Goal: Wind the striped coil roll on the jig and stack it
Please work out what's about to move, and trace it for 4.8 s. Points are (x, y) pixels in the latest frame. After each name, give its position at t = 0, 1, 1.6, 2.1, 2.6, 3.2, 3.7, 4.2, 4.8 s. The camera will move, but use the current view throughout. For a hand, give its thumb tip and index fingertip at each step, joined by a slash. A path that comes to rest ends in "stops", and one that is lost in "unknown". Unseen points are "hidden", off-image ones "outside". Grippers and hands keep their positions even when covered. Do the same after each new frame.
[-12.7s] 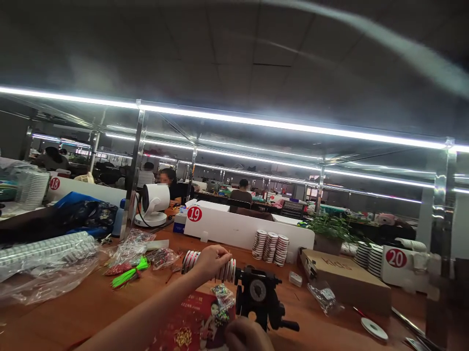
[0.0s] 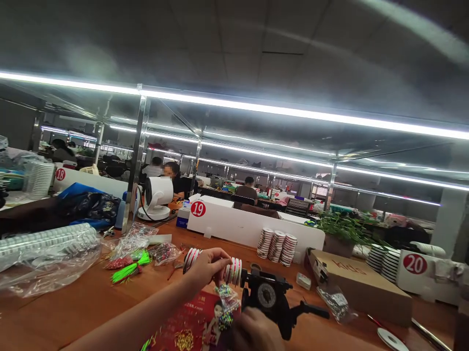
black crank handle of the winding jig: (317, 311) (317, 311) (317, 311) (317, 311) (317, 311) (317, 311) (317, 311) (317, 311) (308, 299)
left hand: (235, 259)/(230, 264) (233, 254)/(230, 261) (233, 255)/(230, 261) (234, 256)/(230, 262) (236, 261)/(233, 267) (234, 263)/(233, 270) (232, 279)/(236, 291) (226, 297)/(228, 310) (228, 302)/(233, 308)

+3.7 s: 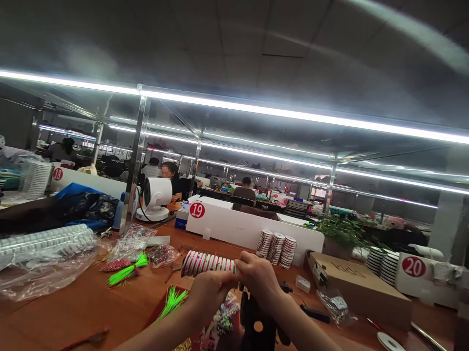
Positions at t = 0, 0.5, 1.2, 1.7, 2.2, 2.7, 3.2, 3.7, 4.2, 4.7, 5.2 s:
black crank handle of the winding jig: (318, 316) (318, 316) (308, 304) (303, 298) (321, 332) (302, 327) (304, 339) (301, 337) (303, 338) (303, 338) (288, 289)
left hand: (231, 283)/(235, 295) (225, 302)/(227, 315) (227, 306)/(232, 313) (232, 295)/(233, 307) (236, 292)/(233, 305) (236, 289)/(234, 301) (234, 286)/(234, 296) (232, 286)/(234, 295) (236, 281)/(237, 292) (237, 279)/(238, 291) (234, 281)/(234, 291)
right hand: (238, 268)/(240, 272) (249, 265)/(241, 260) unknown

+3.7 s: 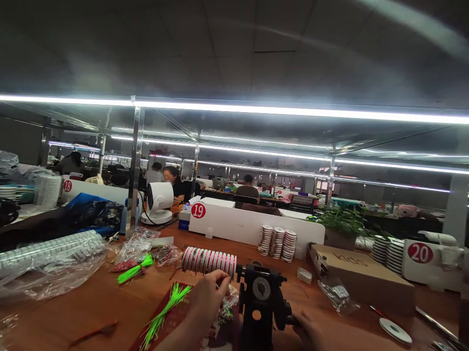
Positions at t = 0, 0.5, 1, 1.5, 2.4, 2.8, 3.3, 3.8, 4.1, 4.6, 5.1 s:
black crank handle of the winding jig: (297, 323) (297, 323) (297, 323) (281, 277) stops
left hand: (228, 277)/(231, 286) (231, 273)/(232, 283) (231, 270)/(233, 281) (228, 273)/(230, 282) (230, 275)/(231, 287) (228, 275)/(230, 287) (227, 278)/(229, 289) (228, 272)/(230, 284) (227, 274)/(229, 287) (226, 280)/(229, 284) (227, 278)/(227, 276)
right hand: (296, 324)/(286, 322) (296, 324)/(285, 320) (296, 324)/(284, 320) (309, 313)/(294, 297) (233, 259)/(232, 263) (233, 260)/(233, 264) (236, 257)/(234, 261) (238, 251)/(236, 254) (238, 251)/(237, 254) (236, 250)/(234, 253) (229, 248)/(233, 252)

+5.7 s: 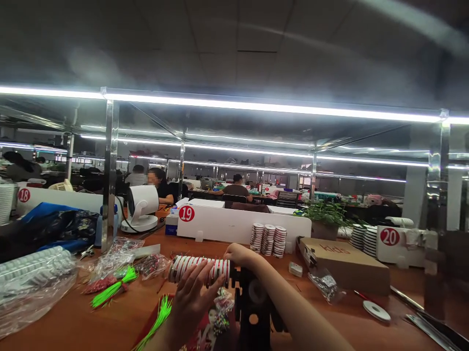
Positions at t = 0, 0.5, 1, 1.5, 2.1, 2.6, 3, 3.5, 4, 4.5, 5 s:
left hand: (213, 286)/(225, 277) (217, 279)/(231, 261) (219, 284)/(230, 261) (218, 285)/(230, 263) (218, 284)/(228, 264) (219, 285)/(229, 263) (219, 285)/(229, 264) (218, 288)/(228, 257) (221, 287)/(229, 264) stops
right hand: (220, 258)/(225, 262) (238, 268)/(234, 271) (230, 264)/(227, 267) (230, 266)/(225, 267) (229, 265)/(225, 265) (229, 267)/(225, 269) (230, 263)/(225, 264) (229, 270)/(227, 272) (229, 271)/(226, 273) (226, 273)/(225, 273) (223, 273)/(226, 267)

